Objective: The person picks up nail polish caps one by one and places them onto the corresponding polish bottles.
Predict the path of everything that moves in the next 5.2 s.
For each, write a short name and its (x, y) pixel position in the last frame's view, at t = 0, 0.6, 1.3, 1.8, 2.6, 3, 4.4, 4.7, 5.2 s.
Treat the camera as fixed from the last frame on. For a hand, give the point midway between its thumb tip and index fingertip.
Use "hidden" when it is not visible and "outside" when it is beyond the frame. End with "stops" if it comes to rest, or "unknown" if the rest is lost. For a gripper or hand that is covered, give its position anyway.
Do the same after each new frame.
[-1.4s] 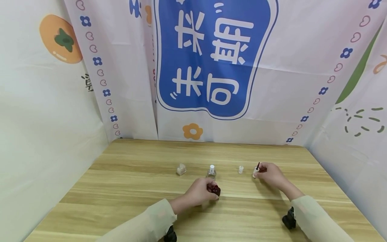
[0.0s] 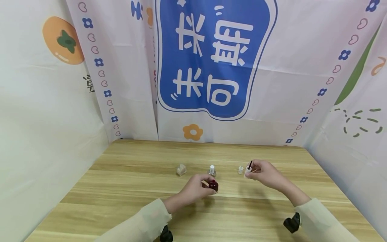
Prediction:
white nail polish brush cap: (248, 171) (244, 173) (235, 177) (230, 180) (229, 181) (228, 182) (221, 180) (219, 180) (217, 180)
left hand: (211, 188) (207, 186) (203, 185) (202, 186) (204, 187) (204, 188) stops
right hand: (241, 172) (236, 174) (226, 179) (221, 182) (221, 184) (219, 185) (212, 182) (210, 182) (208, 182)

